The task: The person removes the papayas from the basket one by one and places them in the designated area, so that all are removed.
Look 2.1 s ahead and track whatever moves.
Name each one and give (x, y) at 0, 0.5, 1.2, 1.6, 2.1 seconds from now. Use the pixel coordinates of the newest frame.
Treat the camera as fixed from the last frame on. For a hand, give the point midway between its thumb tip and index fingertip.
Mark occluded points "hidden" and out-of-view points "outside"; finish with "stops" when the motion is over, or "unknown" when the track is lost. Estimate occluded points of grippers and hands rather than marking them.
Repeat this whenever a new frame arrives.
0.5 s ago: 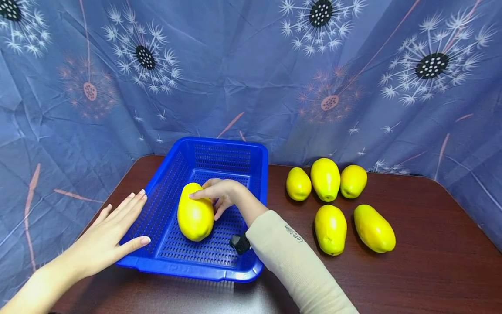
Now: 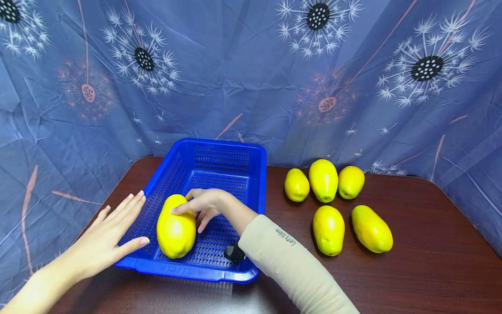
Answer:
large yellow papaya: (177, 227) (176, 231) (181, 201) (200, 176) hidden
right hand: (182, 209) (177, 219) (187, 184) (206, 164) unknown

